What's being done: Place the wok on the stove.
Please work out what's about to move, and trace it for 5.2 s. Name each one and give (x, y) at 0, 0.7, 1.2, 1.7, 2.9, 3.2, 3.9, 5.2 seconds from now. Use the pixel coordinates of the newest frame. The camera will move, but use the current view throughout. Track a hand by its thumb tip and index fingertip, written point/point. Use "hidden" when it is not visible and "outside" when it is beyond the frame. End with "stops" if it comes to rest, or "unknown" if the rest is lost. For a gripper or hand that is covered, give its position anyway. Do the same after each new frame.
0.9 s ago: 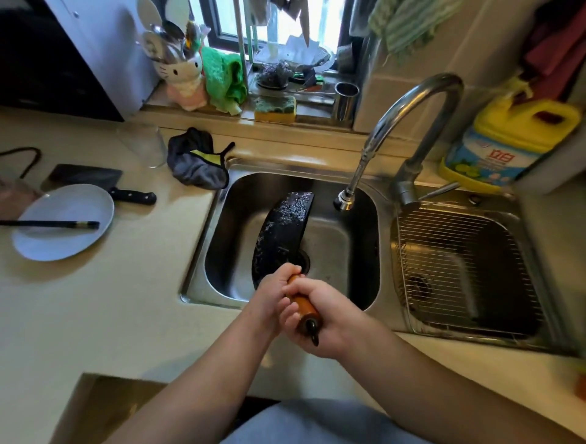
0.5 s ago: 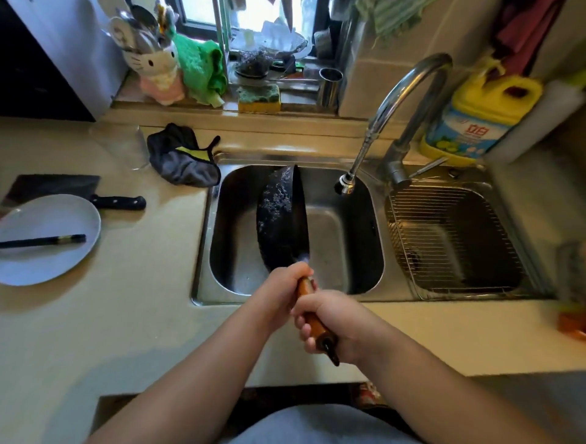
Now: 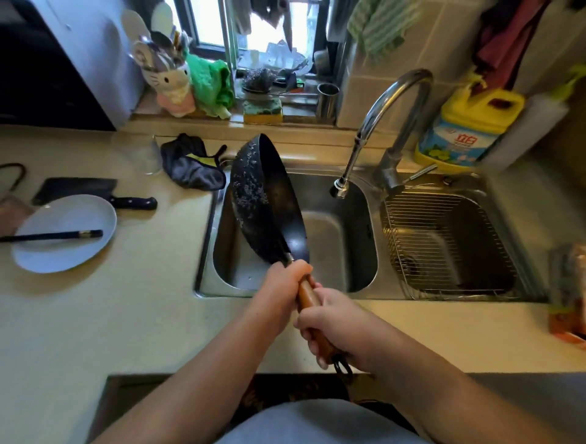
black wok with wooden handle: (268, 201) (235, 329) hidden hidden hidden hidden hidden hidden
left hand: (310, 271)/(307, 273) (323, 343)/(341, 364) outside unknown
right hand: (294, 325)/(290, 312) outside/(373, 443) outside unknown

